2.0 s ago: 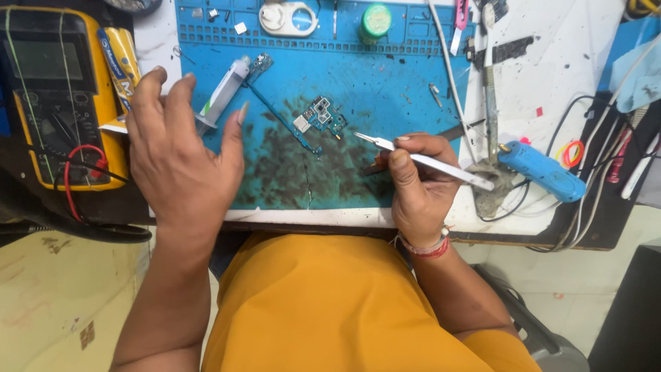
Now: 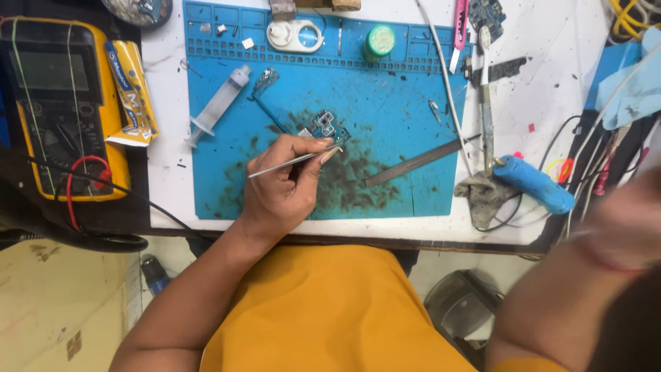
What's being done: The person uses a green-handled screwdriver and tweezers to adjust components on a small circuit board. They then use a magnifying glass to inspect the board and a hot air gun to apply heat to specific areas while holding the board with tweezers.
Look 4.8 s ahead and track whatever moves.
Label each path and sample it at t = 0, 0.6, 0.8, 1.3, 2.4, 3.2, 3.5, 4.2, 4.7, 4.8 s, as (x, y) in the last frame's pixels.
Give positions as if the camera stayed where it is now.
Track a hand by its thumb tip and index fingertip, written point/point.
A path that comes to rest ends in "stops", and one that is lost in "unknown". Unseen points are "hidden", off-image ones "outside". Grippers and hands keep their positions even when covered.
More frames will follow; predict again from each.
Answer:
right hand: (617, 173)/(651, 145) (378, 187)/(387, 181) (374, 186)/(383, 181) (372, 183)/(380, 179) stops

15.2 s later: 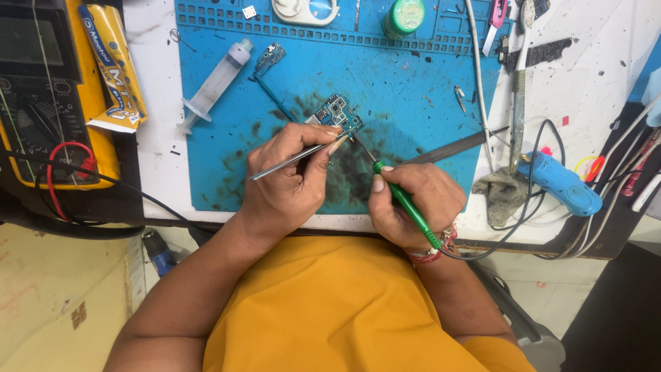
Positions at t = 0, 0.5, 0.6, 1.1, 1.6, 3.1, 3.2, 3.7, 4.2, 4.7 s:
green-handled soldering iron: (399, 194) (398, 194) (402, 192) (402, 193) (399, 194) (399, 194) (400, 194) (397, 196) (399, 195) (427, 178)
right hand: (382, 174)/(390, 171) (382, 173)/(390, 172) (382, 174)/(390, 171) (383, 174)/(391, 170) (382, 173)/(390, 171) (384, 175)/(390, 173) (383, 175)/(390, 173) (380, 176)/(387, 173) (384, 177)/(390, 174) (409, 161)/(416, 154)

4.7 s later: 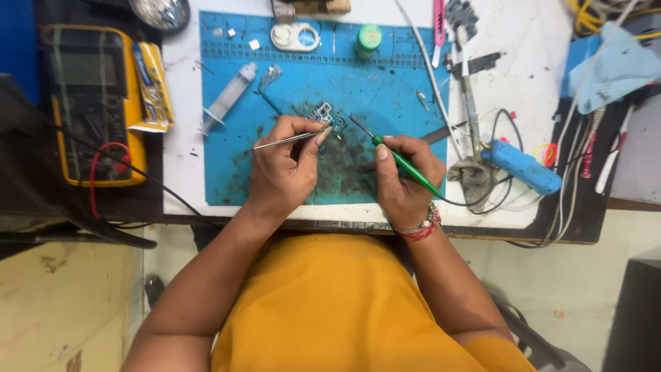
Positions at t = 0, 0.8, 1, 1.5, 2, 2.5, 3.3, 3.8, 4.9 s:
metal tweezers: (292, 138) (325, 168) (305, 152) (298, 128) (304, 139) (305, 143) (301, 143) stops
green-handled soldering iron: (399, 160) (420, 188) (417, 169) (411, 155) (409, 168) (406, 168) stops
left hand: (321, 133)/(317, 127) (350, 167)/(346, 159) (336, 150)/(333, 139) (330, 125)/(329, 115) (330, 131)/(330, 123) stops
right hand: (383, 146)/(388, 141) (404, 176)/(409, 167) (399, 156)/(405, 146) (395, 139)/(403, 134) (390, 147)/(398, 150) (389, 150)/(397, 153) stops

